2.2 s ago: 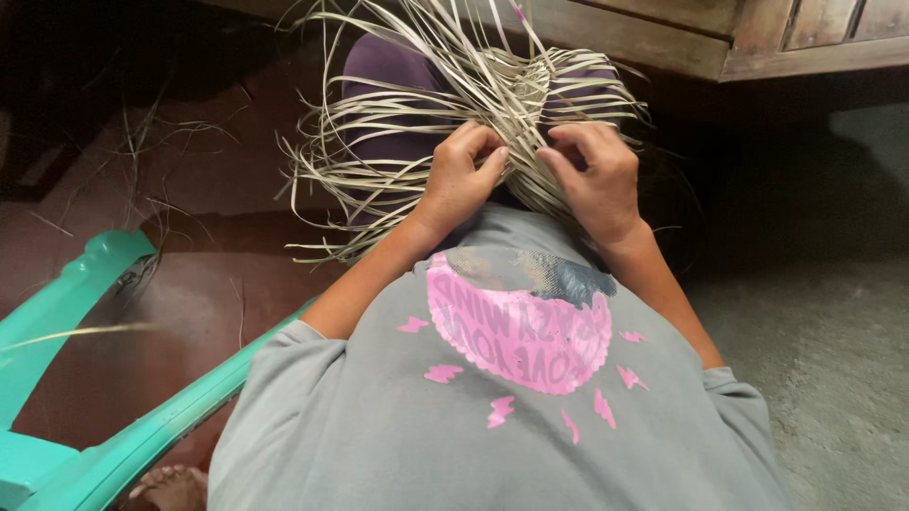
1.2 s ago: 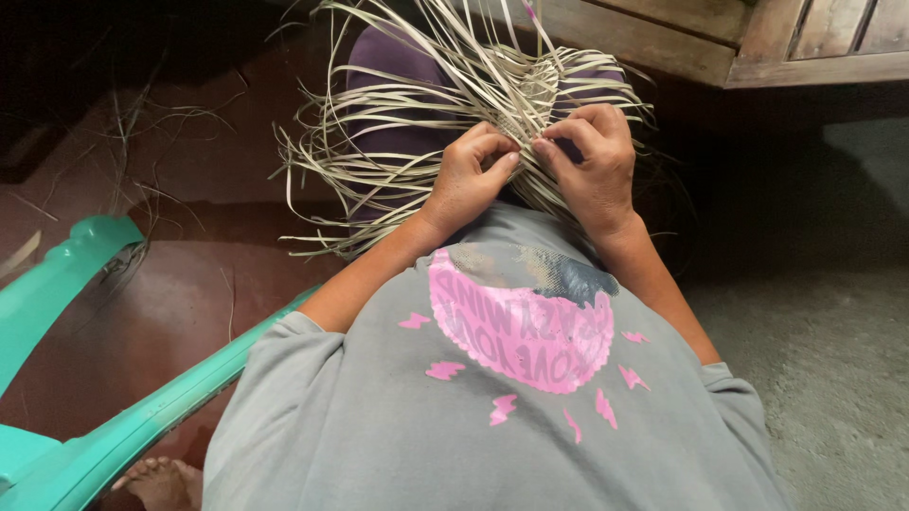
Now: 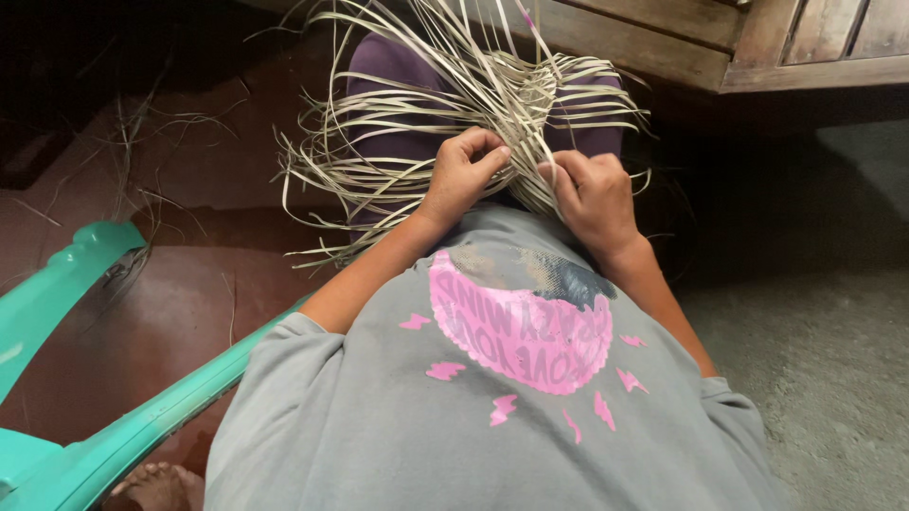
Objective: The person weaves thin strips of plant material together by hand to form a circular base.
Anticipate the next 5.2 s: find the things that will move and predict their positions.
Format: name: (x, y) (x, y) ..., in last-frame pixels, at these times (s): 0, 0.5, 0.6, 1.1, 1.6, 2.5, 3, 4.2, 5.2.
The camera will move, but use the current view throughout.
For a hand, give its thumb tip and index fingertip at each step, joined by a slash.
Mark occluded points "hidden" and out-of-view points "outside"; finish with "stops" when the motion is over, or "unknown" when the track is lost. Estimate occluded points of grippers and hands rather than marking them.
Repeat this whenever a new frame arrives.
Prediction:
left hand: (509, 151)/(507, 154) (513, 154)/(509, 159) (511, 152)/(507, 159) (521, 162)/(518, 163) (511, 169)/(523, 162) (511, 149)/(508, 152) (543, 127)/(537, 131) (537, 122)/(534, 117) (475, 146)/(446, 165)
right hand: (548, 168)/(548, 162) (729, 259)/(712, 283) (746, 260)/(740, 267) (553, 143)/(556, 138) (536, 149)/(556, 135) (578, 141)/(578, 138) (558, 177)/(558, 176) (551, 121)/(545, 116) (550, 107)/(547, 103)

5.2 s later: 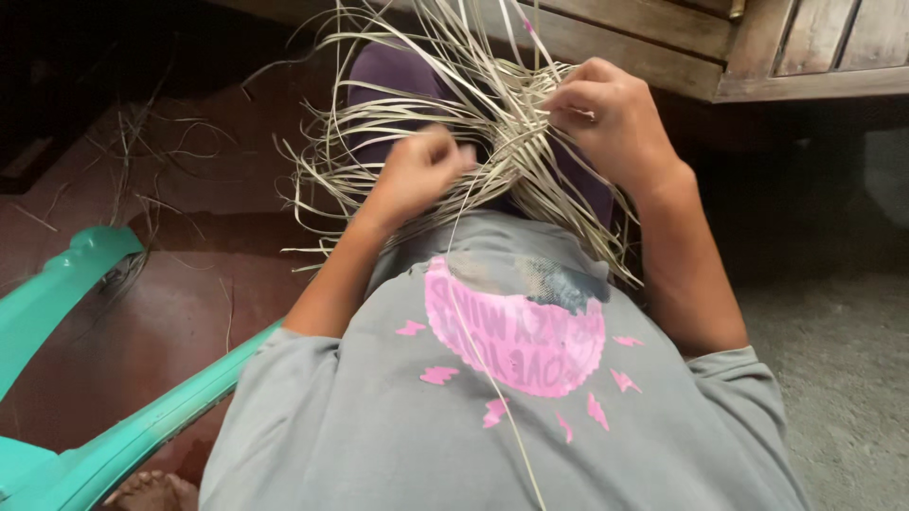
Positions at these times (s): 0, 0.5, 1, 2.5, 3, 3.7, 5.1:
left hand: (475, 153)/(446, 171) (516, 143)/(496, 133) (500, 119)/(503, 123) (514, 163)/(517, 161) (520, 166)/(521, 163) (527, 166)/(528, 167) (516, 156)/(514, 168)
right hand: (548, 115)/(546, 111) (536, 136)/(540, 133) (541, 128)/(545, 125) (563, 128)/(566, 136) (530, 169)/(543, 173) (536, 174)/(545, 176) (553, 118)/(552, 113)

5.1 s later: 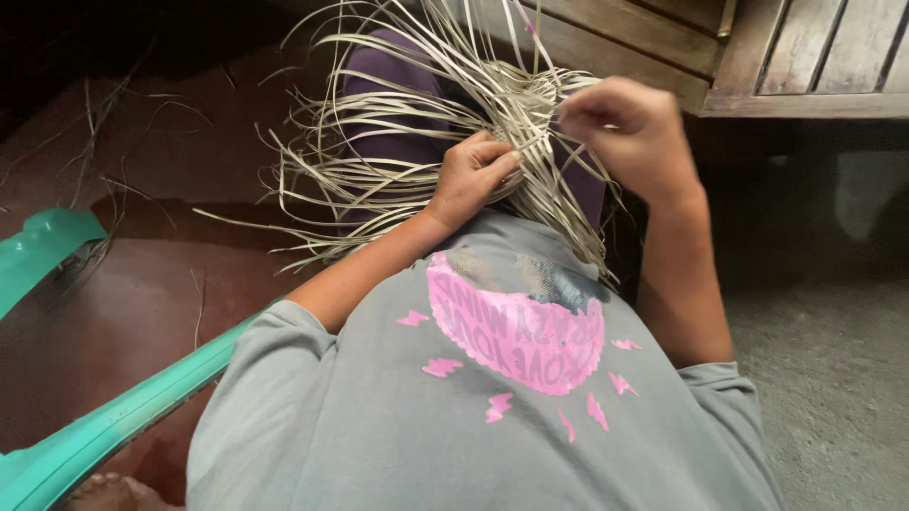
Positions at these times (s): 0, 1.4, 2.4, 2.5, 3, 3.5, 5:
left hand: (518, 156)/(515, 168) (530, 167)/(524, 174) (531, 159)/(530, 157) (535, 162)/(530, 161) (539, 161)/(528, 160) (536, 154)/(531, 156) (533, 154)/(539, 149)
right hand: (563, 121)/(563, 115) (534, 185)/(534, 177) (547, 176)/(562, 172) (547, 176)/(557, 169) (540, 153)/(538, 150) (552, 151)/(556, 147) (549, 149)/(557, 146)

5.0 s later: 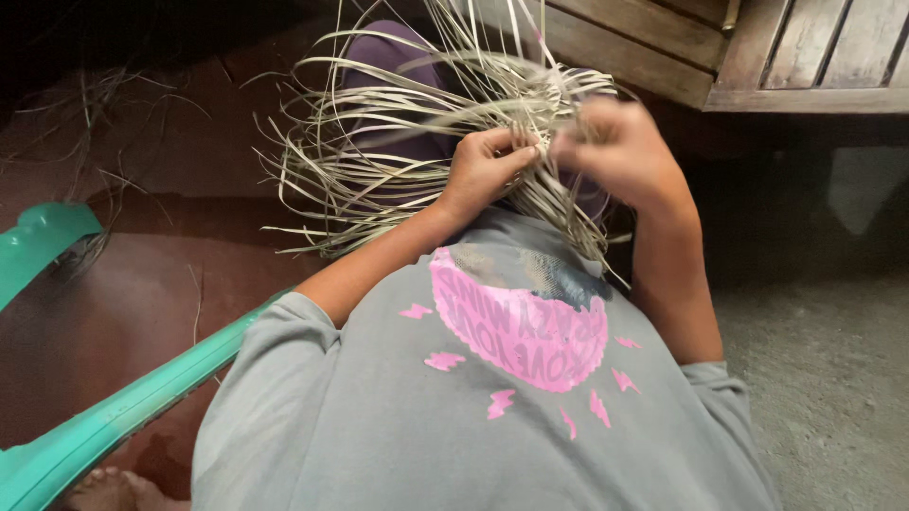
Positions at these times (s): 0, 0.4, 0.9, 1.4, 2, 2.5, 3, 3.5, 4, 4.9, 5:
partly woven base of pale plant strips: (534, 122) (537, 122) (536, 123) (536, 122) (530, 124) (531, 120) (525, 124) (517, 119) (513, 124) (529, 122) (531, 122)
left hand: (534, 153)/(541, 148) (537, 152)/(535, 147) (538, 156)/(536, 149) (536, 153)/(532, 156) (536, 154)/(525, 163) (532, 146)/(528, 149) (537, 150)/(527, 151) (531, 146)/(527, 124) (529, 148)/(514, 154) (522, 133)/(521, 140) (522, 134)/(523, 138)
right hand: (551, 149)/(559, 146) (570, 162)/(586, 151) (555, 181)/(557, 175) (555, 131)/(573, 114) (546, 145)/(559, 145) (539, 174)/(546, 165) (537, 115)/(554, 132) (522, 129)/(536, 130) (504, 115)/(508, 110) (543, 157)/(566, 176) (543, 153)/(561, 169)

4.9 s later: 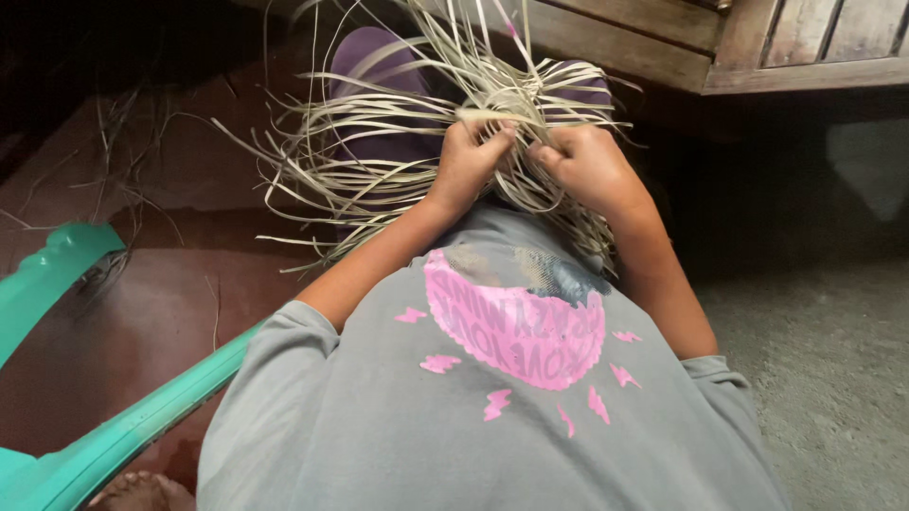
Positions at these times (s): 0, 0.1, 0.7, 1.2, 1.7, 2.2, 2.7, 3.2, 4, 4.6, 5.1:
left hand: (511, 128)/(510, 135) (511, 129)/(512, 134) (528, 135)/(528, 139) (503, 2)/(505, 17) unknown
right hand: (534, 151)/(558, 169) (533, 147)/(552, 162) (549, 224)/(547, 234) (556, 193)/(557, 191) (635, 276)/(638, 251) (561, 131)/(562, 122) (517, 169)/(526, 173) (532, 121)/(532, 117) (537, 98)/(531, 89) (536, 106)/(535, 104) (531, 115)/(535, 113)

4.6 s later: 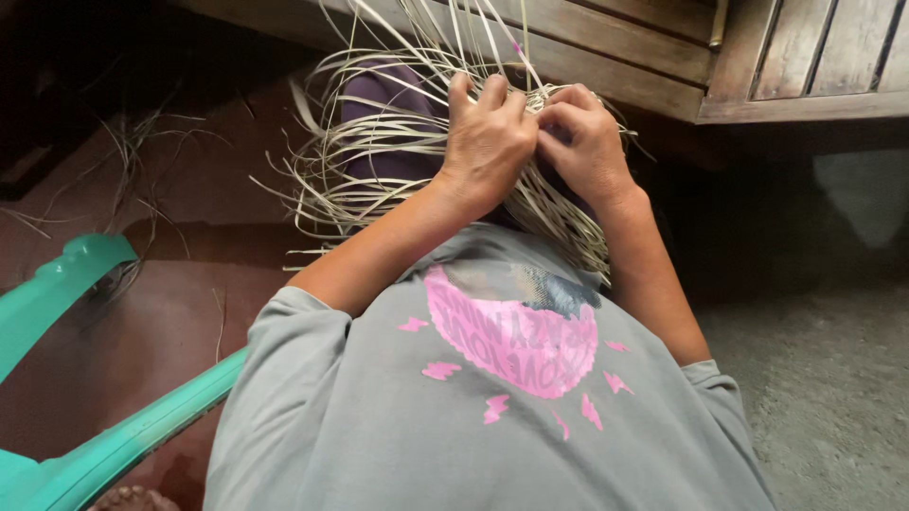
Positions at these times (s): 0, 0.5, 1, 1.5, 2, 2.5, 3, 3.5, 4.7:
left hand: (525, 121)/(520, 125) (181, 24)/(204, 16) (502, 165)/(478, 168) (493, 164)/(491, 170) (515, 173)/(512, 170) (522, 178)/(519, 173) (519, 178)/(514, 178) (524, 180)/(519, 179) (497, 166)/(500, 160)
right hand: (538, 129)/(537, 127) (533, 137)/(536, 135) (526, 144)/(528, 146) (552, 125)/(551, 121) (539, 181)/(555, 184) (548, 140)/(551, 151) (539, 181)/(549, 184) (538, 177)/(550, 172) (525, 173)/(529, 161)

